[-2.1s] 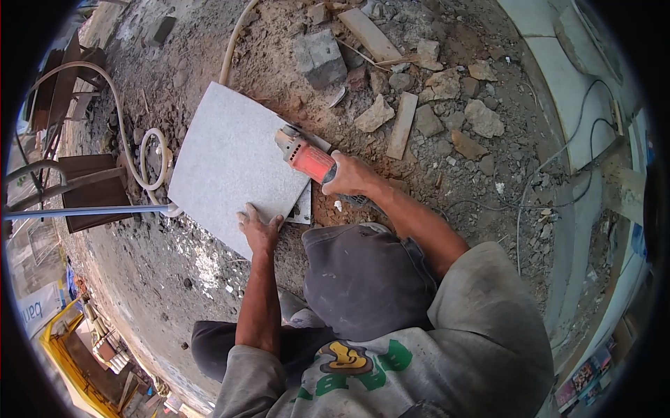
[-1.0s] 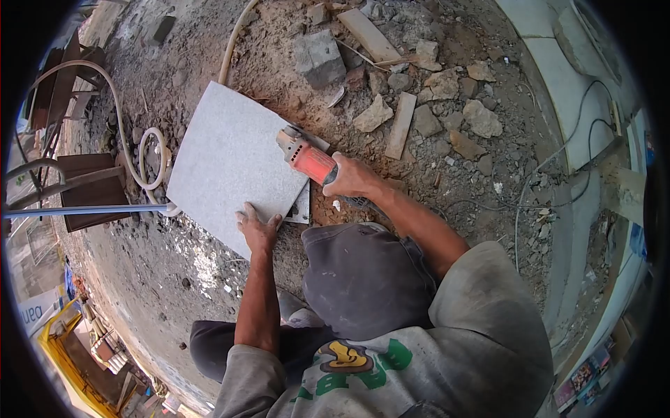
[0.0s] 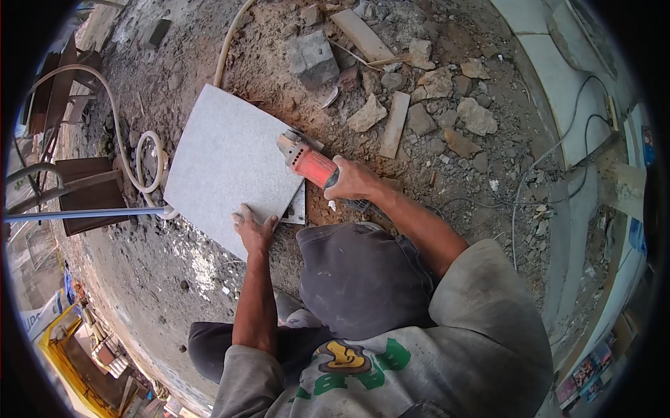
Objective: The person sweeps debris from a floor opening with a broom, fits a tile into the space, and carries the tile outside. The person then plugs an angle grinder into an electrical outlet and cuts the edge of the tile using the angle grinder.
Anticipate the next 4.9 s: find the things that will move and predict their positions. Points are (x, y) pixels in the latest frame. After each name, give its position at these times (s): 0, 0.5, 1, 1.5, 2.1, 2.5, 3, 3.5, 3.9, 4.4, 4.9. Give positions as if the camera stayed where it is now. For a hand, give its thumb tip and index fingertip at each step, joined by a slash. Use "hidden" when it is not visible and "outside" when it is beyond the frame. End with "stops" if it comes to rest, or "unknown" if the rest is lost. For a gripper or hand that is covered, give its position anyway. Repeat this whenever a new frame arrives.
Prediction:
red angle grinder: (315, 166) (321, 172) (322, 172) (324, 172) (328, 175) (331, 178) (308, 161) (286, 146) (272, 138) (262, 131) (267, 134)
right hand: (333, 195)/(339, 168) (339, 199)/(345, 172) (339, 198)/(344, 172) (343, 199)/(348, 172) (345, 204)/(351, 169) (342, 206)/(352, 171) (327, 187)/(333, 155) (302, 170)/(307, 146) (286, 164)/(292, 140) (274, 155)/(281, 133) (282, 159)/(287, 138)

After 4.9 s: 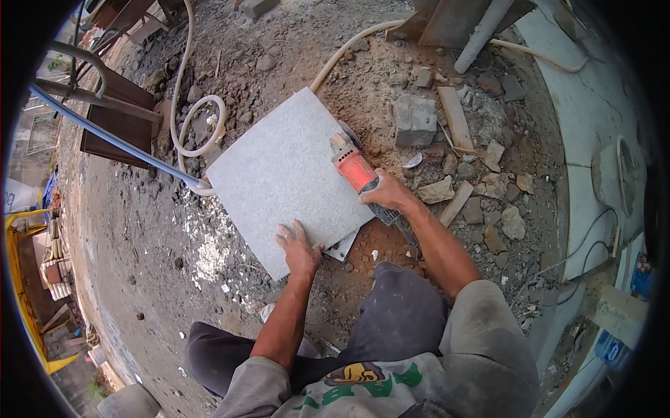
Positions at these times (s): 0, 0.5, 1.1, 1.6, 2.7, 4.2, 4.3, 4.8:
red angle grinder: (356, 170) (345, 157) (331, 138) (319, 123) (351, 164) (315, 117) (316, 117) (352, 170)
right hand: (364, 200)/(369, 181) (352, 185)/(359, 168) (337, 164)/(345, 150) (325, 148)/(332, 135) (359, 193)/(367, 171) (322, 143)/(329, 130) (322, 143)/(330, 129) (358, 198)/(366, 180)

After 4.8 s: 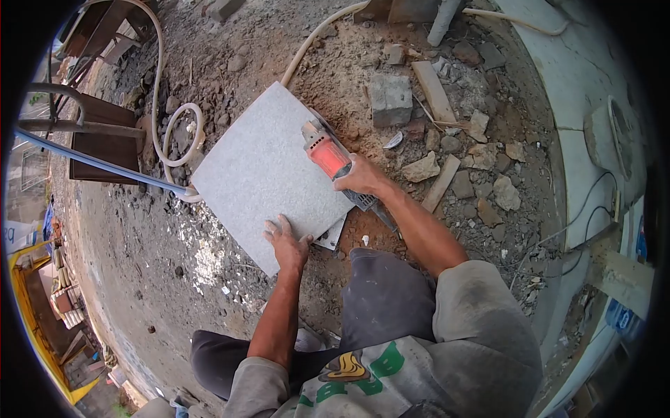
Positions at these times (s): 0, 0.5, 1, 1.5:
red angle grinder: (330, 158) (370, 205) (386, 223) (399, 206)
right hand: (339, 185)/(346, 165) (379, 236)/(389, 213) (393, 253)/(402, 229) (396, 239)/(402, 217)

